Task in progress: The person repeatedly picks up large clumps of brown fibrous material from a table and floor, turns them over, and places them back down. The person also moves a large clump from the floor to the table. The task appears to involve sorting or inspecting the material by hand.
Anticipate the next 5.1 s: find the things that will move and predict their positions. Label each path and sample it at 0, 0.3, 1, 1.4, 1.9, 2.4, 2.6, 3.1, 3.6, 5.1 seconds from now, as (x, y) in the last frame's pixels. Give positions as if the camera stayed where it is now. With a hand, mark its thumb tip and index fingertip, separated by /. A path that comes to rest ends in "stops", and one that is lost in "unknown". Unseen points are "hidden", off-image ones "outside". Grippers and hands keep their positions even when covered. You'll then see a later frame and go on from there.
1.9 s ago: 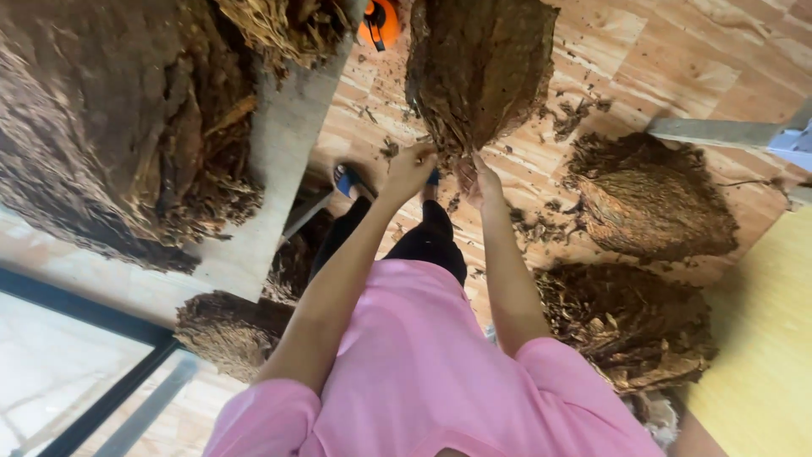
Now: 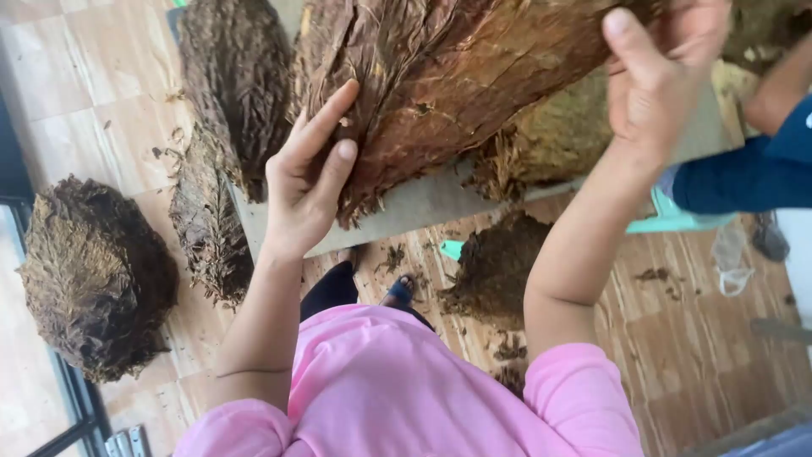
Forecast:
reddish-brown tobacco leaf: (469, 70) (389, 28) (381, 71) (381, 71) (381, 71) (381, 71) (381, 71) (381, 71) (381, 71) hidden
dark brown tobacco leaf: (501, 267) (501, 267) (501, 267) (501, 267) (501, 267) (505, 292) (528, 283) (539, 287) (517, 296) (391, 92)
left hand: (358, 147)/(346, 91) (337, 129)/(322, 84) (394, 124)/(371, 81) (398, 125)/(375, 83) (376, 135)/(360, 88) (380, 121)/(361, 76) (397, 121)/(386, 79) (507, 319)/(492, 313) (470, 313)/(460, 298) (350, 149)/(299, 103)
right hand: (583, 3)/outside (456, 20)/outside (370, 38)/(388, 10) (374, 42)/(395, 12) (418, 238)/(422, 219) (456, 303)/(459, 311) (475, 295)/(470, 298) (543, 300)/(530, 306) (484, 339)/(472, 337) (441, 133)/(456, 114)

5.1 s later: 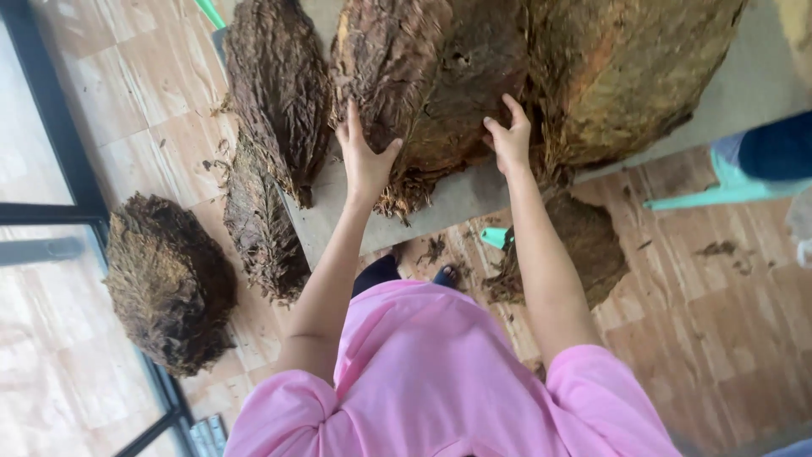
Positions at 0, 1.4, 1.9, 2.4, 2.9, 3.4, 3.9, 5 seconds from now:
dark brown tobacco leaf: (431, 76) (442, 48) stops
yellow-edged brown tobacco leaf: (571, 251) (578, 266) (614, 270) (596, 282) (584, 281) (620, 68) outside (507, 35)
left hand: (398, 139)/(347, 97) (436, 269)/(450, 259) (472, 284)/(484, 279) (527, 303)/(527, 294) (534, 312)/(537, 296) (472, 190)/(487, 172) (386, 111)/(389, 98) (438, 44)/(426, 36)
right hand: (487, 114)/(502, 92) (482, 269)/(486, 275) (537, 274)/(531, 282) (528, 326)/(515, 329) (613, 304)/(614, 301) (713, 26)/outside (491, 24)/outside (551, 249)/(559, 237)

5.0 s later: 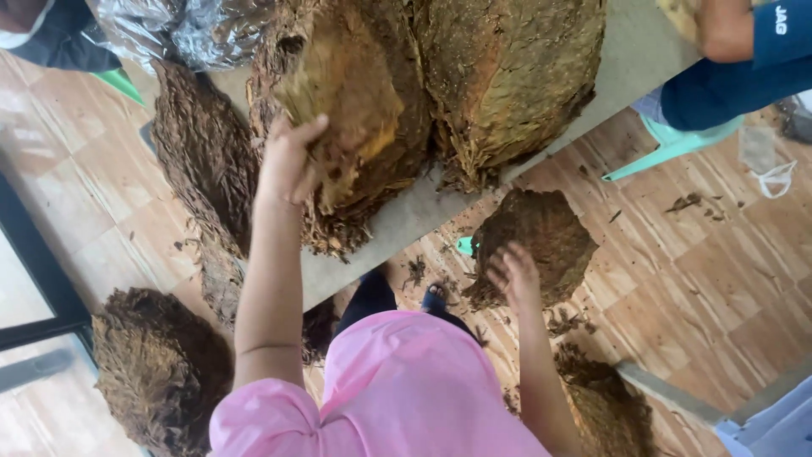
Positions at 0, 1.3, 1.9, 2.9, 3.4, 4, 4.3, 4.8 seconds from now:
rust-brown tobacco leaf: (539, 244) (539, 244) (539, 244) (512, 280) (550, 244) (558, 245) (529, 255) (540, 200)
right hand: (505, 251)/(511, 238) (471, 63)/(496, 35) (466, 44)/(492, 24) (477, 281)/(481, 291) (527, 269)/(530, 286) (552, 284)/(547, 298) (543, 327)/(513, 322) (555, 204)/(584, 174)

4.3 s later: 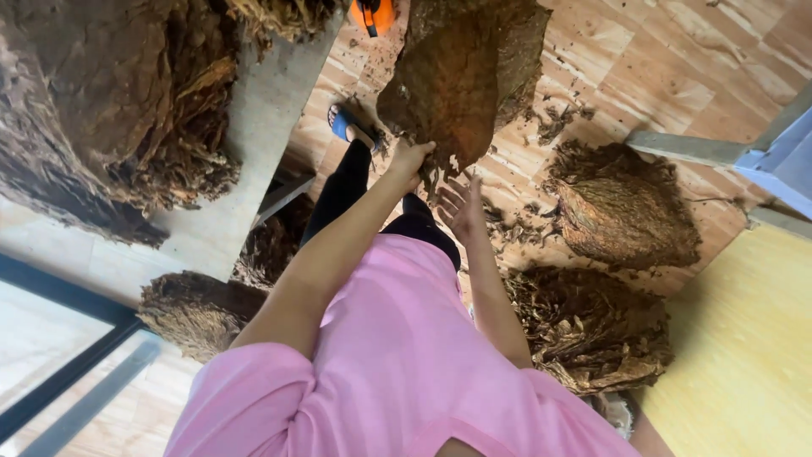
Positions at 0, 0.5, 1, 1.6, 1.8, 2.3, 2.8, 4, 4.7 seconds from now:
rust-brown tobacco leaf: (447, 86) (326, 36) outside (74, 82) (74, 82) (74, 82) (74, 82) hidden hidden
speckled golden-brown tobacco leaf: hidden (450, 82) (450, 82) (450, 82) (450, 82) (450, 82) (471, 84) outside outside
left hand: (438, 138)/(424, 134) (269, 124)/(215, 96) outside (33, 92)/outside (134, 98)/(49, 72) (236, 220)/(230, 203) (381, 191)/(377, 182) outside (11, 90)/outside
right hand: (477, 172)/(447, 180) (342, 26)/outside outside (242, 117)/(240, 98) (356, 179)/(351, 170) (439, 164)/(463, 157) (419, 164)/(421, 167) unknown

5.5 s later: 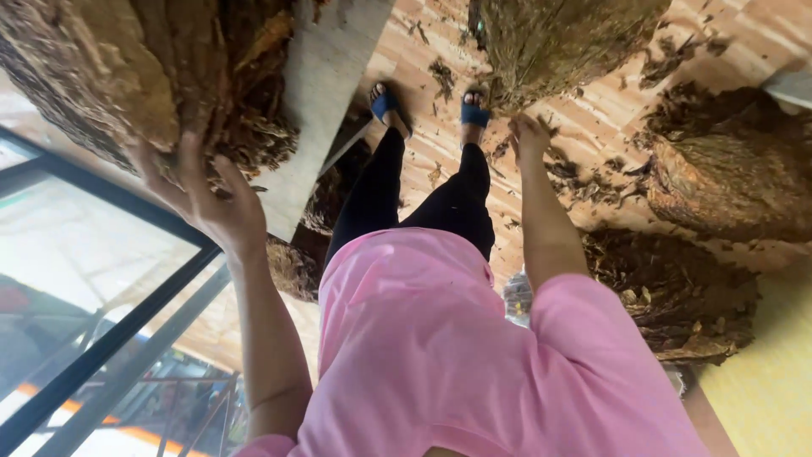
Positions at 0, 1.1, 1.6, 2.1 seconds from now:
olive-yellow tobacco leaf: (568, 41) outside (592, 17) (540, 61)
left hand: (210, 147)/(178, 123) (418, 190)/(425, 176) (497, 109)/(503, 110) (483, 145)/(469, 146)
right hand: (522, 118)/(526, 111) (615, 41)/(587, 39) (570, 84)/(574, 74) (562, 128)/(539, 136)

